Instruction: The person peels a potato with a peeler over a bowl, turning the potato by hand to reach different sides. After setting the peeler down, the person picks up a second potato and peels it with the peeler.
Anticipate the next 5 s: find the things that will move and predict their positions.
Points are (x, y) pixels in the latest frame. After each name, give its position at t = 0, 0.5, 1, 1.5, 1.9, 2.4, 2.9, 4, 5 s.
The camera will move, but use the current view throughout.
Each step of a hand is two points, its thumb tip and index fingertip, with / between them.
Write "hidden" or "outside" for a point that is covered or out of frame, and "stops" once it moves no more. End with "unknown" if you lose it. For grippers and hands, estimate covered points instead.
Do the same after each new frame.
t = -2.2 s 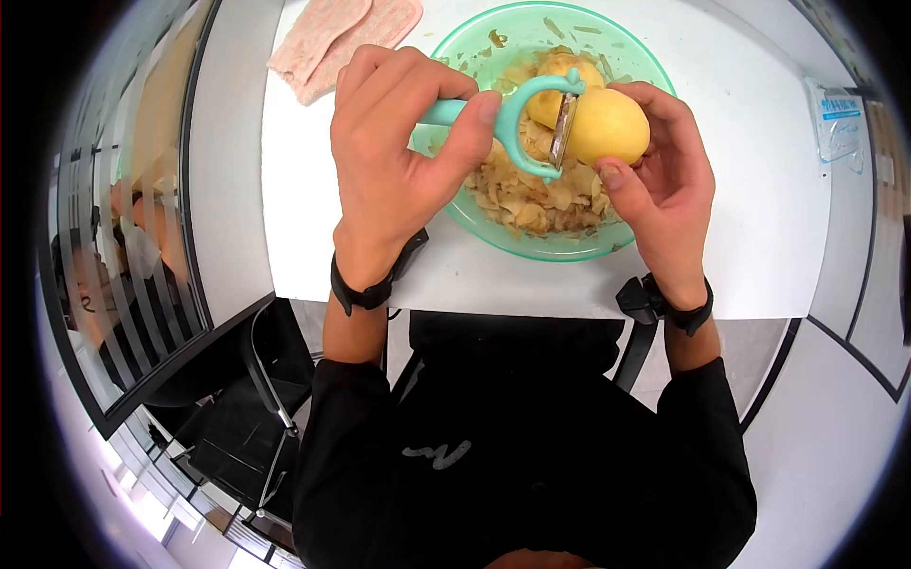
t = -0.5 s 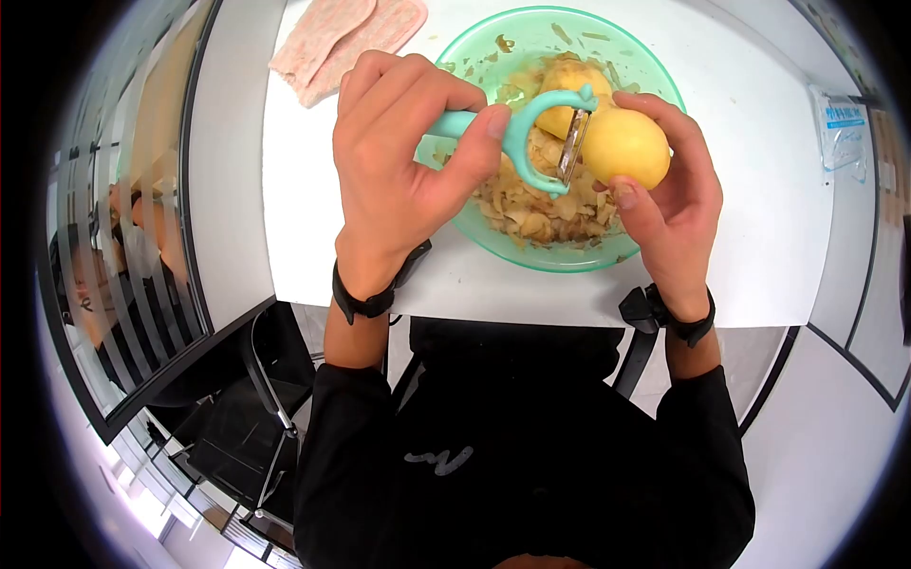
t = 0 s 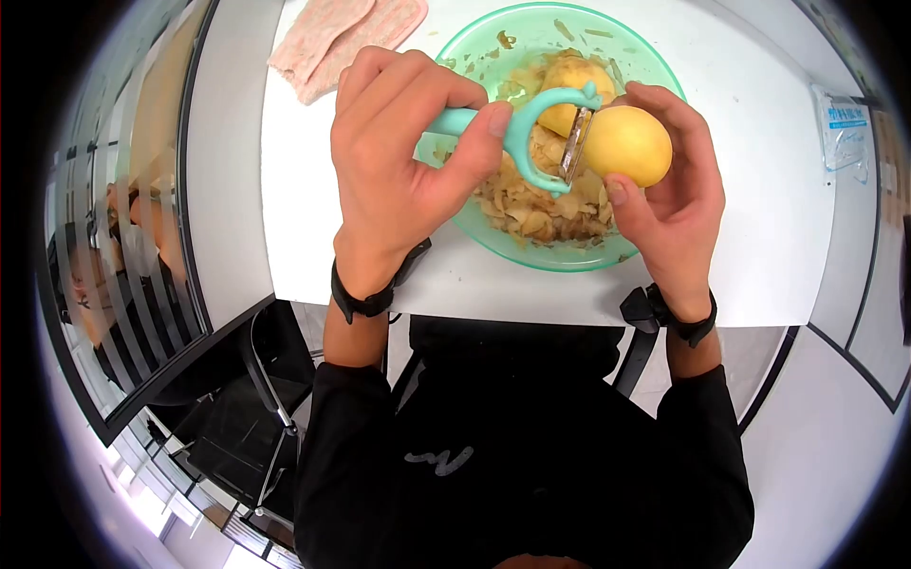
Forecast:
smooth peeled yellow potato: (628, 147) (627, 141) (636, 146) (624, 142) (637, 148) (623, 148) (626, 138) (603, 154) (621, 146)
left hand: (498, 116)/(469, 111) (498, 114)/(469, 113) (500, 115)/(471, 113) (497, 112)/(468, 111) (492, 113)/(467, 110) (490, 103)/(465, 107) (489, 111)/(463, 111) (483, 111)/(461, 115) (483, 97)/(461, 102)
right hand: (606, 181)/(639, 87) (606, 174)/(634, 94) (615, 177)/(639, 81) (599, 180)/(639, 93) (606, 180)/(632, 91) (597, 184)/(630, 97) (603, 169)/(630, 82) (574, 188)/(597, 102) (599, 189)/(634, 96)

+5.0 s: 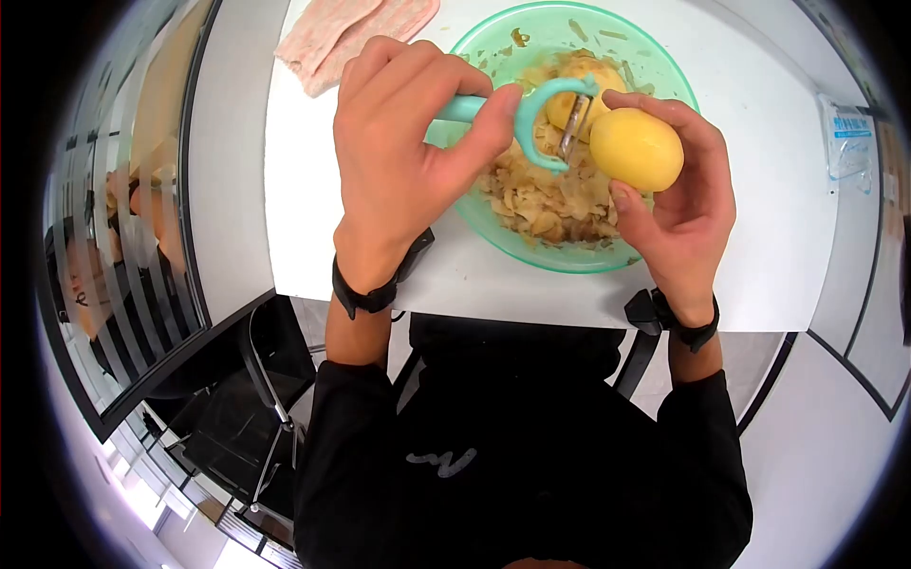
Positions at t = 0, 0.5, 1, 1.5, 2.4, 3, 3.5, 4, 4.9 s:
teal Y-shaped peeler: (524, 114) (525, 107) (526, 108) (515, 96) (508, 89) (508, 90) (520, 99) (530, 110) (520, 116)
smooth peeled yellow potato: (636, 149) (625, 177) (607, 177) (582, 184) (588, 186) (560, 192) (614, 172) (619, 182) (626, 146)
left hand: (498, 93)/(475, 98) (504, 103)/(476, 88) (506, 104)/(477, 92) (512, 99)/(471, 89) (503, 90)/(461, 84) (494, 91)/(463, 81) (507, 98)/(472, 88) (518, 113)/(482, 94) (499, 98)/(468, 98)
right hand: (612, 191)/(651, 100) (602, 219)/(628, 120) (589, 214)/(605, 128) (565, 219)/(577, 139) (571, 215)/(589, 139) (559, 225)/(557, 152) (593, 209)/(618, 119) (603, 224)/(615, 128) (610, 187)/(636, 100)

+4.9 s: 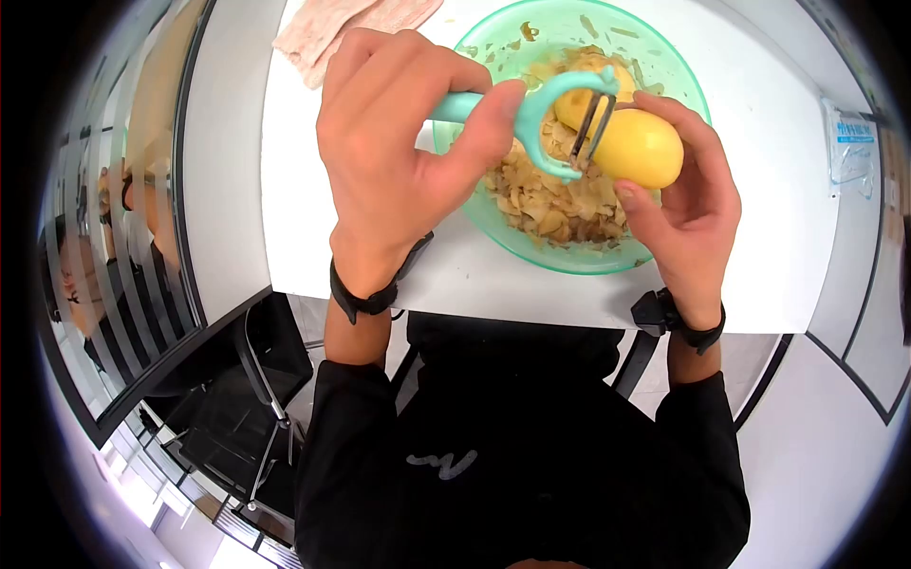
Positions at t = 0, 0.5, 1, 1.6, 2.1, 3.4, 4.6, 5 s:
teal Y-shaped peeler: (528, 114) (518, 107) (520, 102) (533, 120) (526, 112) (530, 134) (536, 161) (526, 156)
smooth peeled yellow potato: (636, 148) (634, 152) (639, 151) (640, 151) (637, 152) (630, 167) (608, 175) (610, 190)
left hand: (507, 95)/(474, 93) (491, 81)/(466, 92) (492, 78)/(464, 90) (506, 97)/(478, 99) (498, 91)/(473, 94) (492, 105)/(474, 106) (496, 132)/(482, 118) (488, 129)/(473, 116)
right hand: (619, 189)/(647, 101) (614, 197)/(643, 103) (625, 194)/(652, 97) (631, 191)/(662, 101) (618, 194)/(651, 103) (601, 215)/(640, 109) (583, 220)/(617, 128) (585, 231)/(613, 133)

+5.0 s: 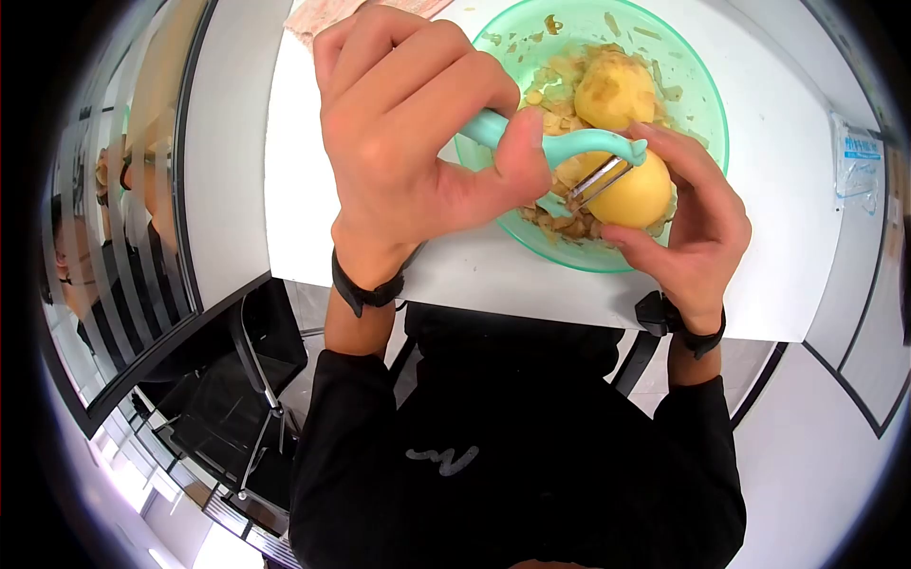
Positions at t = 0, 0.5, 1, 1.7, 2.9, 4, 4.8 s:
teal Y-shaped peeler: (551, 148) (543, 118) (562, 153) (548, 147) (571, 160) (581, 170) (560, 162)
smooth peeled yellow potato: (629, 188) (644, 188) (620, 176) (622, 187) (632, 184) (640, 180) (657, 200)
left hand: (513, 117)/(499, 102) (500, 94)/(495, 94) (516, 125)/(508, 110) (499, 118)/(500, 99) (522, 129)/(510, 122) (533, 135)/(522, 128) (541, 108)/(490, 109)
right hand: (600, 228)/(636, 132) (615, 242)/(661, 130) (600, 216)/(630, 126) (602, 222)/(631, 137) (601, 224)/(656, 131) (611, 221)/(674, 134) (634, 257)/(687, 141)

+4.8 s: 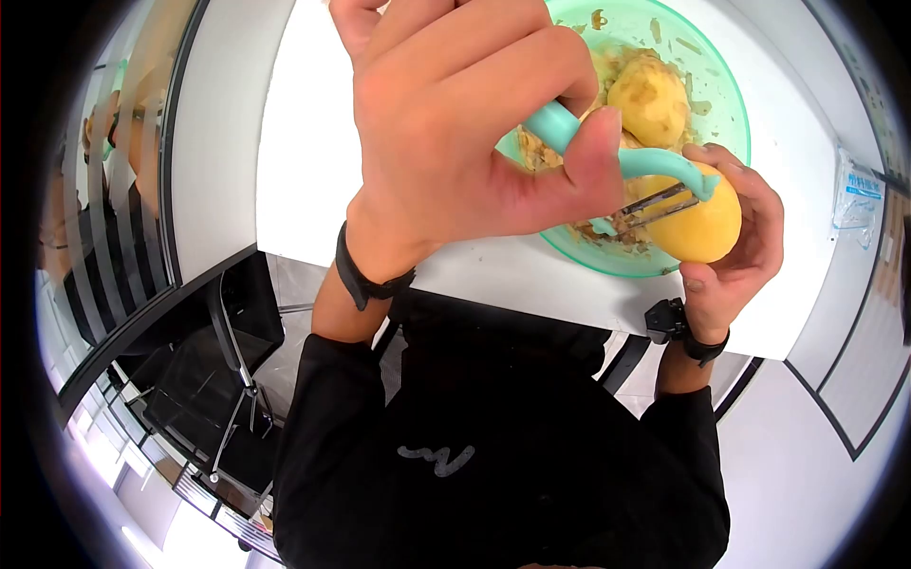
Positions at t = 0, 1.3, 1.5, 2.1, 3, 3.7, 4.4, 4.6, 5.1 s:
teal Y-shaped peeler: (621, 161) (623, 167) (619, 162) (630, 178) (621, 179) (616, 173) (623, 190) (613, 176) (594, 135)
smooth peeled yellow potato: (690, 212) (682, 212) (687, 218) (674, 199) (669, 200) (674, 220) (662, 208) (665, 216) (658, 210)
left hand: (610, 101)/(552, 90) (587, 121)/(568, 109) (589, 109)/(575, 99) (583, 131)/(581, 124) (573, 128)/(566, 119) (575, 116)/(564, 112) (596, 145)/(589, 137) (578, 129)/(565, 118) (544, 95)/(546, 95)
right hand: (662, 266)/(725, 159) (660, 255)/(710, 154) (667, 265)/(712, 156) (645, 237)/(702, 149) (637, 234)/(699, 153) (650, 264)/(696, 160) (631, 239)/(685, 160) (636, 250)/(685, 166) (621, 251)/(698, 161)

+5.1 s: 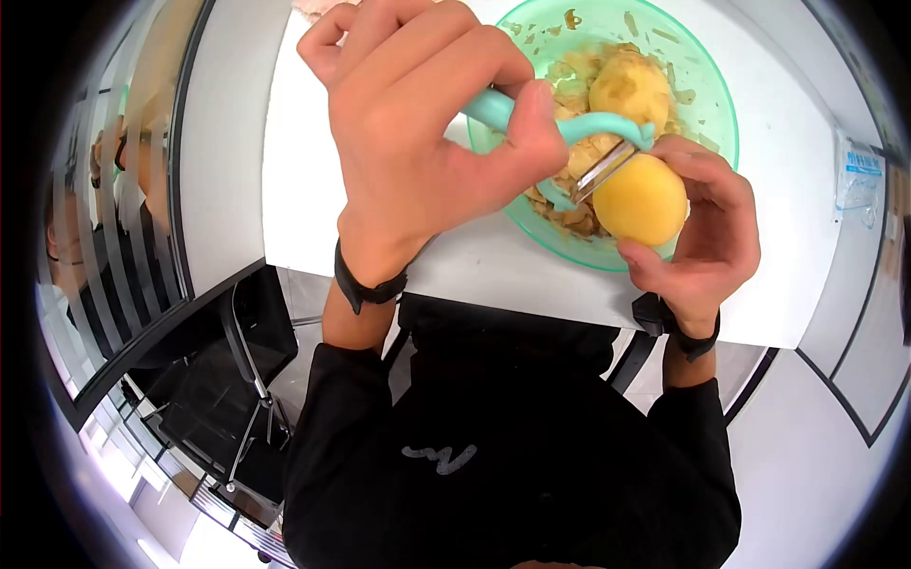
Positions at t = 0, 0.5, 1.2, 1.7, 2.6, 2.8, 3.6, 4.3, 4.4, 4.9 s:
teal Y-shaped peeler: (564, 131) (588, 196) (570, 132) (567, 133) (595, 191) (591, 190) (589, 182) (569, 144) (581, 167) (591, 172)
smooth peeled yellow potato: (639, 199) (623, 197) (683, 224) (689, 185) (645, 204) (649, 214) (666, 222) (675, 198) (664, 194) (648, 203)
left hand: (513, 97)/(513, 97) (556, 155)/(545, 142) (516, 101)/(521, 100) (523, 95)/(517, 98) (556, 144)/(541, 135) (549, 141)/(539, 134) (554, 123)/(540, 121) (523, 95)/(517, 97) (534, 115)/(524, 116) (549, 119)/(538, 112)
right hand: (607, 244)/(675, 146) (598, 228)/(641, 152) (689, 281)/(704, 152) (657, 230)/(709, 130) (617, 254)/(656, 149) (618, 267)/(657, 153) (638, 289)/(688, 167) (663, 255)/(693, 136) (646, 242)/(684, 135) (625, 250)/(669, 144)

